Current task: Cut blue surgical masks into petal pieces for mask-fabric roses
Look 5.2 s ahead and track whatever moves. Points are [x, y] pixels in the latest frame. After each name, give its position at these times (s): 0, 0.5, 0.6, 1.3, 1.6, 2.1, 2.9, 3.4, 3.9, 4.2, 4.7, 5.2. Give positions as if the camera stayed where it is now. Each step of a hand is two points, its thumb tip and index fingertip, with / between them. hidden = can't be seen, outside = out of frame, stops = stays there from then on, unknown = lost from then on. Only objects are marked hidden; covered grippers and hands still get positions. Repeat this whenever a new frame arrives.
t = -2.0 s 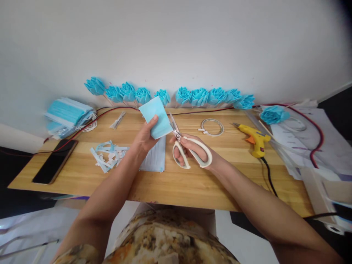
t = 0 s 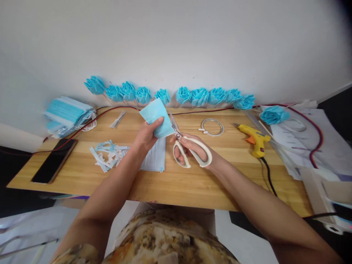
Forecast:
white-handled scissors: [182, 140] [182, 139] [183, 140] [183, 139] [183, 139] [183, 139] [184, 138] [183, 138] [181, 140] [178, 144] [176, 145] [186, 137]
blue mask fabric piece: [157, 117] [159, 119] [159, 120] [161, 121] [160, 120] [162, 118] [162, 118] [161, 118] [161, 118] [157, 123] [155, 124] [147, 121]
left hand: [165, 118]/[162, 115] [168, 121]/[165, 115] [168, 122]/[166, 117] [173, 127]/[168, 121] [171, 126]/[166, 123] [160, 116]/[166, 117] [164, 116]/[162, 115] [165, 117]/[164, 116] [158, 110]/[161, 115] [150, 111]/[155, 119] [147, 111]/[151, 120] [141, 105]/[147, 111]
right hand: [179, 137]/[171, 142] [179, 136]/[172, 141] [180, 137]/[172, 141] [184, 135]/[177, 142] [186, 135]/[177, 141] [185, 135]/[182, 142] [184, 135]/[182, 141] [180, 137]/[179, 139] [169, 146]/[180, 140] [167, 150]/[176, 143] [177, 143]/[170, 146] [188, 134]/[179, 138]

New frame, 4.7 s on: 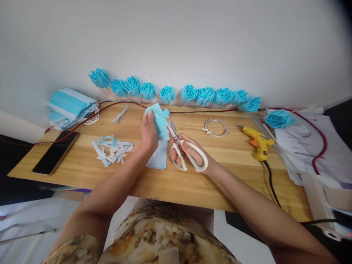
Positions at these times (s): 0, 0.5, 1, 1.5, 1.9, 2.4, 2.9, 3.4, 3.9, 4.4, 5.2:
white-handled scissors: [180, 143] [191, 136] [192, 137] [189, 138] [202, 126] [213, 119] [214, 116] [218, 115] [220, 114] [207, 126] [210, 122]
blue mask fabric piece: [158, 121] [151, 118] [171, 130] [166, 126] [169, 128] [184, 131] [183, 116] [186, 119] [186, 119] [180, 117] [188, 130]
left hand: [152, 108]/[155, 117] [146, 101]/[151, 107] [169, 113]/[169, 122] [160, 109]/[164, 115] [167, 111]/[166, 121] [188, 133]/[184, 130] [179, 119]/[176, 115] [179, 121]/[175, 116] [178, 121]/[175, 115] [172, 116]/[164, 101] [173, 113]/[187, 128]
right hand: [182, 141]/[173, 144] [194, 133]/[183, 137] [177, 142]/[181, 126] [175, 144]/[178, 132] [186, 132]/[192, 120] [193, 125]/[200, 113] [197, 123]/[203, 110] [199, 119]/[207, 109] [201, 119]/[208, 109] [192, 127]/[198, 114] [193, 128]/[199, 116]

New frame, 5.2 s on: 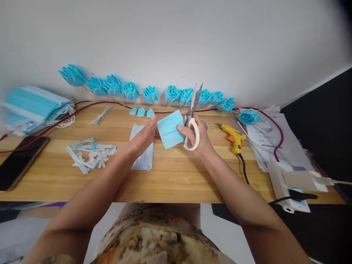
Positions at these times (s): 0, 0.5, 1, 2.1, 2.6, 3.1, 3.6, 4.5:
white-handled scissors: [191, 120] [185, 122] [191, 120] [188, 120] [161, 149] [160, 151] [159, 148] [161, 147]
blue mask fabric piece: [171, 129] [164, 130] [169, 136] [157, 125] [143, 117] [131, 111] [138, 116] [138, 115]
left hand: [156, 113]/[171, 127] [169, 126]/[167, 125] [176, 134]/[172, 133] [156, 114]/[155, 122] unknown
right hand: [175, 127]/[181, 115] [170, 129]/[176, 117] [175, 124]/[181, 117] [178, 122]/[179, 115] [160, 148]/[152, 155] [159, 146]/[150, 155] [159, 142]/[150, 150] [164, 140]/[153, 150]

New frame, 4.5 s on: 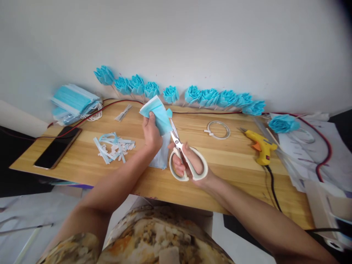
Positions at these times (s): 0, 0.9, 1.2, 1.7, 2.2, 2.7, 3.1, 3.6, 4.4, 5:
white-handled scissors: [180, 148] [179, 147] [180, 147] [178, 148] [177, 151] [180, 147] [185, 142] [189, 139] [194, 138] [193, 139]
blue mask fabric piece: [158, 114] [158, 113] [158, 114] [155, 113] [153, 112] [162, 116] [166, 115] stops
left hand: [152, 111]/[155, 112] [158, 104]/[158, 110] [158, 105]/[160, 110] [156, 106]/[159, 111] [152, 103]/[156, 111] [160, 108]/[162, 115] [169, 110]/[168, 113] [178, 120]/[170, 106] [178, 121]/[173, 110] [177, 120]/[171, 107]
right hand: [185, 141]/[171, 150] [184, 141]/[169, 149] [186, 140]/[167, 150] [182, 142]/[167, 153] [182, 145]/[164, 155] [186, 140]/[170, 150] [188, 134]/[173, 143] [194, 131]/[177, 139] [197, 126]/[182, 140] [196, 130]/[181, 140]

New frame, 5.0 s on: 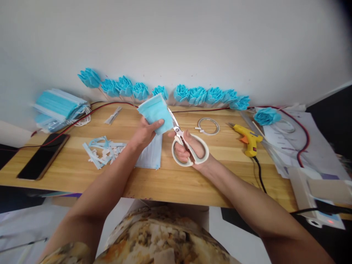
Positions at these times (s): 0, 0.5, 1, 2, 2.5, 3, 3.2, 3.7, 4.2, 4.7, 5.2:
white-handled scissors: [181, 136] [178, 137] [177, 138] [172, 144] [177, 137] [178, 136] [177, 136] [177, 137] [178, 138] [193, 123] [204, 118]
blue mask fabric piece: [156, 114] [155, 113] [156, 117] [151, 119] [154, 114] [156, 114] [156, 114] [158, 115] [145, 107] [164, 119] [168, 123]
left hand: [166, 120]/[160, 107] [162, 114]/[156, 103] [155, 110]/[157, 109] [146, 108]/[150, 116] [143, 104]/[148, 112] [139, 99]/[151, 106] [151, 102]/[157, 101] [167, 118]/[159, 103] [149, 108]/[146, 109] [158, 120]/[156, 112] [163, 114]/[160, 113]
right hand: [183, 128]/[171, 139] [181, 131]/[168, 138] [180, 132]/[166, 139] [174, 137]/[161, 145] [178, 132]/[168, 139] [178, 132]/[167, 137] [177, 132]/[167, 137] [176, 132]/[166, 137] [174, 137]/[168, 142] [188, 117]/[185, 122] [187, 123]/[195, 112]

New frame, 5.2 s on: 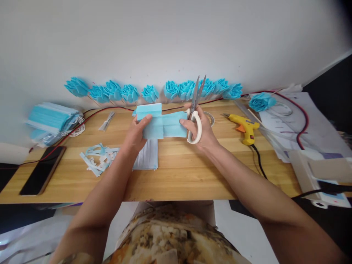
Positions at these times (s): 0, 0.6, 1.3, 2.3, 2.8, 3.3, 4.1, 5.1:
white-handled scissors: [194, 113] [184, 118] [171, 134] [172, 131] [174, 129] [175, 129] [176, 130] [172, 132]
blue mask fabric piece: [159, 122] [148, 119] hidden [152, 118] [152, 120] [153, 122] [155, 121] [152, 119]
left hand: [152, 114]/[151, 113] [143, 109]/[142, 110] unknown
right hand: [177, 119]/[184, 108] [175, 117]/[173, 118] [165, 132]/[160, 140] [167, 129]/[163, 136] [169, 127]/[168, 139] [171, 125]/[173, 141] [178, 124]/[176, 143] [171, 130]/[172, 143]

